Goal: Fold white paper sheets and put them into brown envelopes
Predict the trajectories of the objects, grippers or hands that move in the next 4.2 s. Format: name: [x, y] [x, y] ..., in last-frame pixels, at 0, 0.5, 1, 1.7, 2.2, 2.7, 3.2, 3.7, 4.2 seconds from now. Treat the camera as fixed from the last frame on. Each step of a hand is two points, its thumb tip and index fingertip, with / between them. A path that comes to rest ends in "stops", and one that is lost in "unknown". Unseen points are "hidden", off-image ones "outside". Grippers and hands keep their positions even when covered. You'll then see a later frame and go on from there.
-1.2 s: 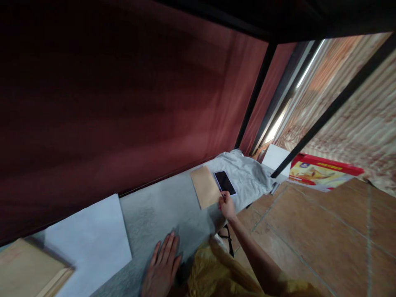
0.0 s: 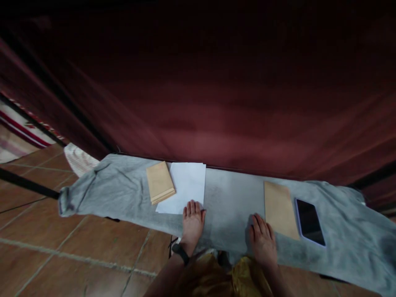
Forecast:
white paper sheet: [185, 188] [188, 194] [220, 205] [225, 203] [226, 200] stops
left hand: [202, 211]/[198, 203] [208, 218]/[209, 208] [245, 245]/[247, 232] [225, 226]/[223, 210] [220, 214]/[214, 201] [227, 202]/[227, 191] [223, 192]/[219, 183] [221, 183]/[219, 175] [224, 190]/[223, 181]
right hand: [252, 229]/[251, 217] [251, 230]/[250, 218] [243, 220]/[242, 210] [233, 223]/[230, 210] [236, 218]/[243, 206] [229, 200]/[228, 190] [234, 194]/[237, 186] [229, 182]/[231, 175] [230, 197]/[231, 188]

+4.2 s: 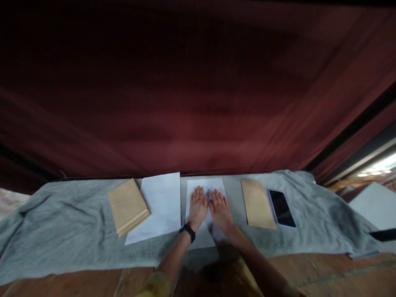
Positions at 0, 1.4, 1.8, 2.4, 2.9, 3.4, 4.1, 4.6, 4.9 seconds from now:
left hand: [205, 198]/[203, 189] [217, 230]/[212, 214] [203, 212]/[196, 201] [205, 195]/[203, 187] [203, 192]/[200, 184] [202, 192]/[197, 184] [209, 239]/[205, 222] [194, 251]/[203, 236] [192, 247]/[202, 234]
right hand: [212, 204]/[212, 194] [225, 234]/[227, 217] [224, 234]/[228, 218] [210, 194]/[209, 186] [208, 190]/[207, 182] [216, 202]/[218, 191] [220, 224]/[222, 210] [233, 247]/[231, 227] [234, 247]/[231, 228]

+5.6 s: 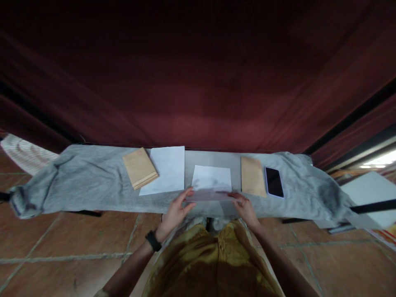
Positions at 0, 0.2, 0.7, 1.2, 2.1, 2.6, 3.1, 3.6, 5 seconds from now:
left hand: [193, 204]/[192, 189] [192, 199]/[190, 186] [193, 190]/[192, 186] [194, 189]/[190, 177] [209, 187]/[211, 176] [203, 183]/[199, 173] [217, 179]/[214, 170] [207, 179]/[207, 170] [214, 183]/[212, 173]
right hand: [234, 201]/[227, 197] [232, 198]/[228, 197] [230, 192]/[229, 193] [229, 191]/[231, 181] [208, 183]/[208, 175] [219, 185]/[224, 175] [220, 185]/[224, 176] [211, 178]/[213, 171] [220, 177]/[225, 169]

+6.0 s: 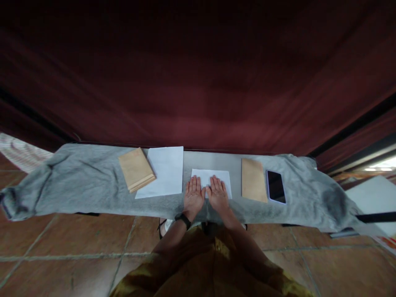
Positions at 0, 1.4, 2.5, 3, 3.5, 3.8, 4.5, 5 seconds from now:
white paper sheet: [210, 184] [211, 183] [210, 183] [222, 166] [210, 183] stops
left hand: [203, 189]/[199, 178] [205, 183]/[202, 174] [197, 180]/[196, 181] [198, 173]/[198, 174] [198, 189]/[193, 174] [195, 191]/[193, 176] [208, 185]/[208, 175] [204, 184]/[200, 173]
right hand: [208, 189]/[210, 179] [211, 182]/[213, 174] [218, 182]/[221, 174] [226, 176]/[219, 170] [230, 189]/[233, 181] [231, 194]/[231, 185] [211, 182]/[212, 174] [216, 183]/[221, 174]

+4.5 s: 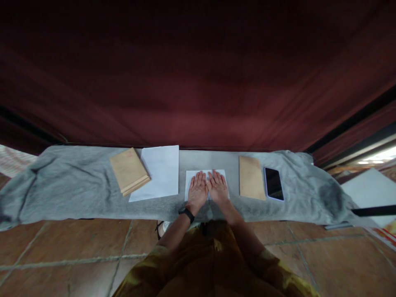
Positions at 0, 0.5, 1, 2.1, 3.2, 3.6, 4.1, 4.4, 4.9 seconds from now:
left hand: [205, 185]/[205, 175] [201, 184]/[196, 173] [205, 190]/[204, 179] [205, 183]/[201, 173] [210, 195]/[207, 183] [205, 198]/[206, 186] [203, 201]/[198, 188] [206, 199]/[201, 187] [205, 180]/[201, 170]
right hand: [208, 182]/[209, 173] [213, 182]/[218, 173] [207, 181]/[207, 173] [215, 171]/[214, 170] [216, 184]/[219, 174] [209, 193]/[210, 182] [214, 199]/[217, 187] stops

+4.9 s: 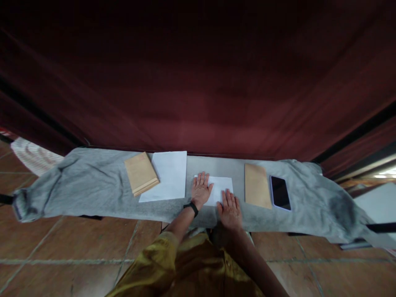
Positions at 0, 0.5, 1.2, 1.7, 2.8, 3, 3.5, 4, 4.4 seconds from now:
left hand: [211, 185]/[208, 175] [212, 205]/[215, 195] [217, 211]/[219, 198] [216, 210]/[217, 196] [232, 197]/[234, 189] [231, 199]/[234, 191] [233, 195]/[235, 187] [218, 219]/[221, 204] [210, 204]/[209, 191]
right hand: [220, 204]/[223, 192] [215, 198]/[215, 188] [225, 185]/[228, 177] [222, 207]/[225, 195] [232, 211]/[227, 202] [231, 212]/[225, 204] [231, 213]/[226, 203] [232, 213]/[227, 207] [223, 203]/[220, 194]

